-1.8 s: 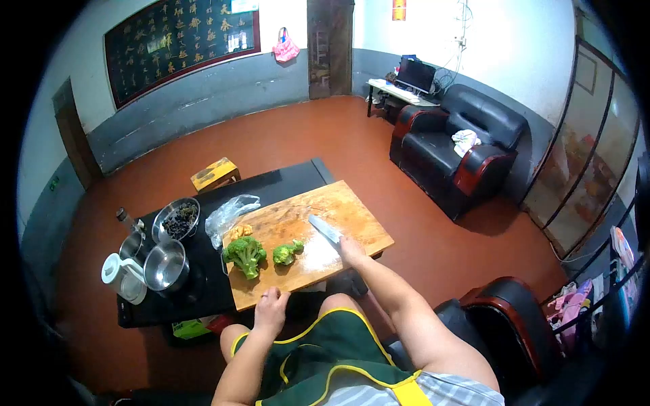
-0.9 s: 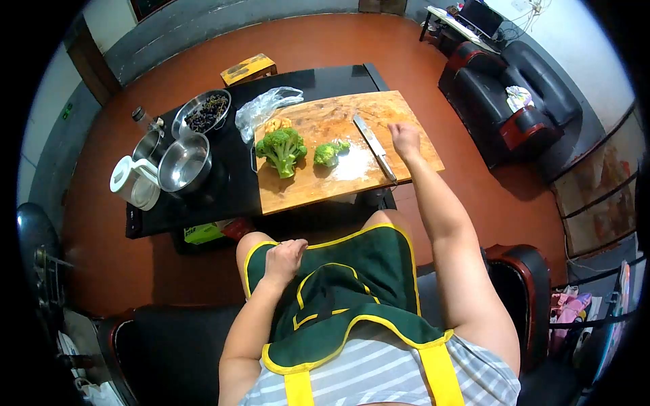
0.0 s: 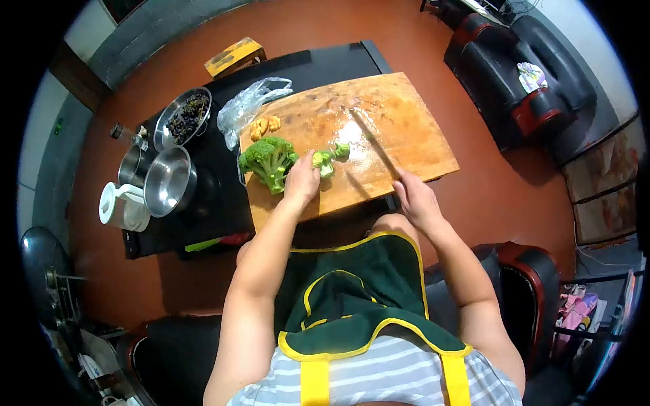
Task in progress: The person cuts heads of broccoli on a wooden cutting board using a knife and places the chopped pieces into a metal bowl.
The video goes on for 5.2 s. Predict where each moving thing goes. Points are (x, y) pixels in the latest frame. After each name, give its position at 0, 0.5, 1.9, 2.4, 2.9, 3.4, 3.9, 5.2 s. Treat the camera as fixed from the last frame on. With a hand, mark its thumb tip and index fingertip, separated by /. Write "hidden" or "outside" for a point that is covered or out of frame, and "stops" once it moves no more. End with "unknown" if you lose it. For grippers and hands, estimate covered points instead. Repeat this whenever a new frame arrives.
steel kitchen knife: (378, 145) (357, 187) (376, 177) (383, 181) (367, 199) (361, 198) (356, 190) (423, 128)
stainless steel bowl: (170, 182) (170, 182) (170, 182) (170, 182) (170, 182) (170, 182) (170, 182) (303, 62)
medium broccoli branch: (323, 162) (327, 167) (307, 172) stops
left hand: (317, 169)/(313, 150) (326, 177)/(317, 159) (333, 173)/(328, 168) (344, 175)/(342, 177) (339, 170)/(338, 164) (333, 183)/(324, 176) (244, 186)/(237, 180) (287, 85)/(288, 85)
right hand: (397, 185)/(399, 166) (395, 232)/(385, 205) (399, 216)/(398, 192) (407, 224)/(405, 201) (396, 238)/(390, 215) (386, 236)/(380, 214) (386, 231)/(379, 208) (437, 173)/(439, 152)

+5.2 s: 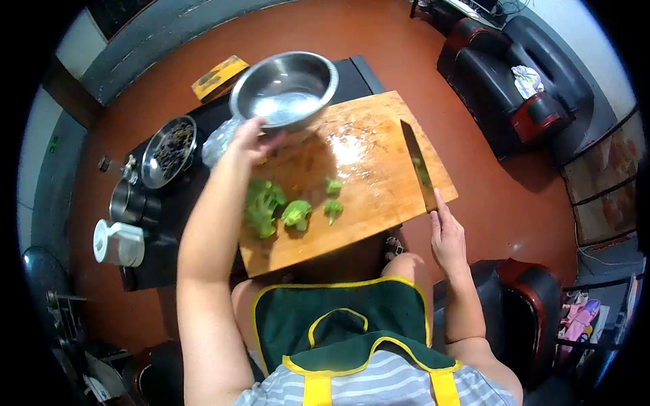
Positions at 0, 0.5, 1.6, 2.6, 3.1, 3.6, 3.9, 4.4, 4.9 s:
steel kitchen knife: (418, 165) (458, 112) (385, 247) (371, 240) (370, 228) (414, 196) (425, 185) (409, 200) (383, 223)
stainless steel bowl: (284, 92) (368, 96) stops
small broccoli floret: (333, 186) (333, 186) (333, 186) (333, 186) (333, 186) (333, 186) (337, 188) (343, 191) (349, 195)
small broccoli floret: (333, 210) (333, 210) (346, 214) (348, 210) (347, 205) (363, 200) (363, 161) (360, 97) (360, 97)
left hand: (267, 121)/(270, 120) (353, 108)/(332, 112) (344, 225)/(340, 209) (346, 216)/(341, 212) (343, 216)/(339, 212) (366, 210)/(359, 196) (381, 125)/(356, 103) (341, 205)/(347, 199) (343, 200)/(340, 191)
right hand: (433, 216)/(436, 192) (478, 157)/(477, 134) (422, 284)/(413, 262) (410, 282)/(394, 254) (406, 263)/(395, 238) (433, 231)/(430, 210) (444, 225)/(442, 202) (432, 236)/(431, 211) (411, 266)/(407, 240)

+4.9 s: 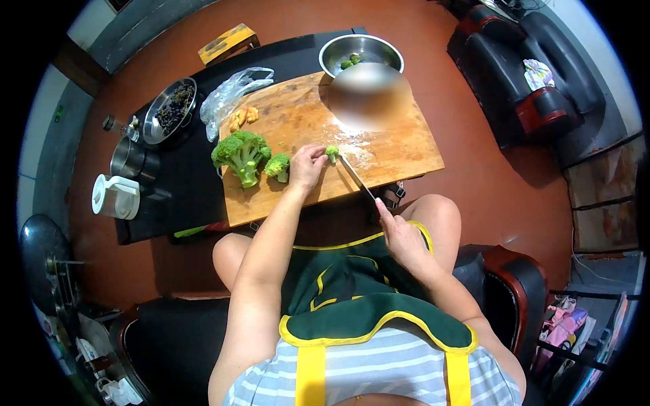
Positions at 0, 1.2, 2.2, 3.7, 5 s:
steel kitchen knife: (359, 180) (346, 175) (349, 181) (392, 154) (332, 186)
medium broccoli branch: (277, 167) (277, 167) (277, 167) (277, 167) (299, 150)
small broccoli floret: (331, 152) (334, 151) (329, 158) (351, 145) hidden
left hand: (325, 156)/(323, 148) (326, 154)/(323, 150) (324, 162)/(322, 155) (356, 161)/(349, 137) (297, 160)/(280, 143)
right hand: (385, 227)/(381, 199) (371, 226)/(365, 191) (380, 226)/(372, 200) (412, 191)/(410, 170) (368, 230)/(360, 204)

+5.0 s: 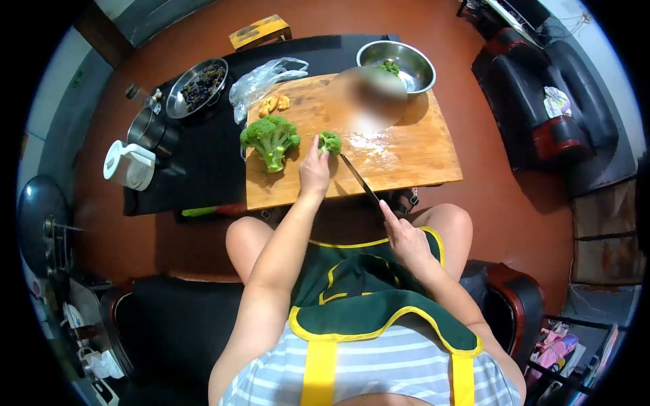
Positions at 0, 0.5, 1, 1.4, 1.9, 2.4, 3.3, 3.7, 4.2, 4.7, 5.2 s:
steel kitchen knife: (361, 181) (373, 177) (374, 181) (364, 180) (365, 181) (368, 174) (358, 175) (350, 164) (369, 157) (392, 176) (380, 159)
medium broccoli branch: (329, 143) (353, 147) (355, 151) (351, 155) (353, 156) (348, 148) (353, 153) (354, 153) (358, 151) (362, 144) (365, 137)
left hand: (326, 152)/(312, 133) (350, 159)/(344, 152) (352, 166)/(349, 159) (346, 170)/(343, 165) (346, 171)/(343, 165) (335, 161)/(333, 154) (341, 169)/(342, 164) (341, 170)/(342, 166) (324, 157)/(324, 152) (350, 144)/(349, 139) (345, 168)/(343, 158)
right hand: (389, 228)/(385, 202) (393, 226)/(392, 198) (398, 229)/(395, 200) (393, 238)/(384, 201) (390, 228)/(380, 195) (397, 214)/(390, 187) (393, 223)/(378, 191) (386, 205)/(370, 177) (394, 201)/(391, 173) (408, 217)/(410, 191) (402, 205)/(400, 178)

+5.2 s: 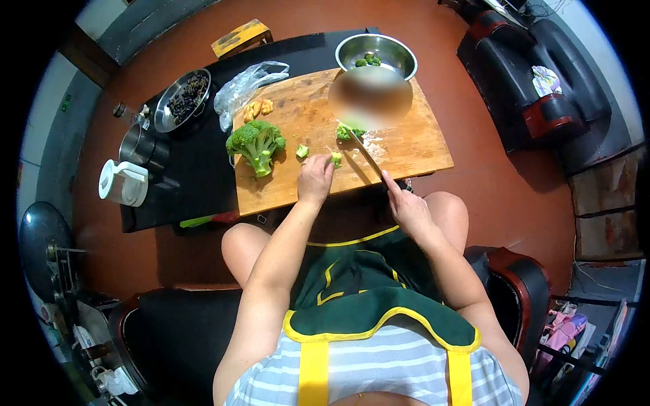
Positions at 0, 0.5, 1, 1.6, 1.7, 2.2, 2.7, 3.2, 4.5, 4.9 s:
steel kitchen knife: (366, 153) (360, 187) (359, 186) (357, 179) (357, 178) (354, 176) (364, 182) (382, 176) (387, 175) (382, 167)
left hand: (332, 165)/(329, 155) (332, 170)/(327, 159) (320, 167)/(322, 159) (329, 162)/(329, 155) (329, 162)/(329, 156) (331, 160)/(331, 157) (327, 168)/(325, 159) (300, 158)/(298, 140) (372, 84)/(360, 72) (354, 151)/(350, 131)
right hand: (392, 197)/(388, 170) (390, 236)/(381, 206) (386, 215)/(379, 191) (389, 228)/(380, 197) (389, 226)/(380, 196) (393, 223)/(377, 191) (391, 207)/(384, 185) (401, 206)/(398, 186) (405, 206)/(404, 186) (403, 213)/(402, 187)

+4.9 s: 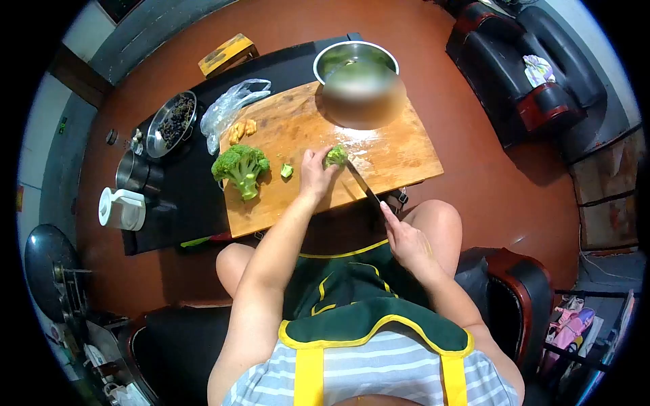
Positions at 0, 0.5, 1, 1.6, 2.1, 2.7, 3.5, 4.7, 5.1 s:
steel kitchen knife: (364, 184) (354, 188) (363, 184) (351, 196) (357, 198) (356, 195) (354, 195) (342, 201) (365, 181)
medium broccoli branch: (336, 156) (338, 162) (325, 165) (329, 169) (327, 173) (323, 169) (313, 176) (316, 179) (313, 184)
left hand: (337, 168)/(331, 147) (334, 173)/(330, 156) (323, 174)/(314, 162) (327, 176)/(322, 172) (322, 180)/(321, 170) (321, 181)/(320, 174) (309, 186)/(308, 182) (312, 188)/(308, 185) (304, 190)/(301, 179)
right hand: (388, 229)/(385, 202) (386, 234)/(374, 202) (390, 226)/(386, 198) (386, 246)/(374, 213) (379, 217)/(371, 194) (379, 241)/(376, 213) (376, 222)/(372, 196) (373, 225)/(361, 199) (389, 224)/(387, 199)

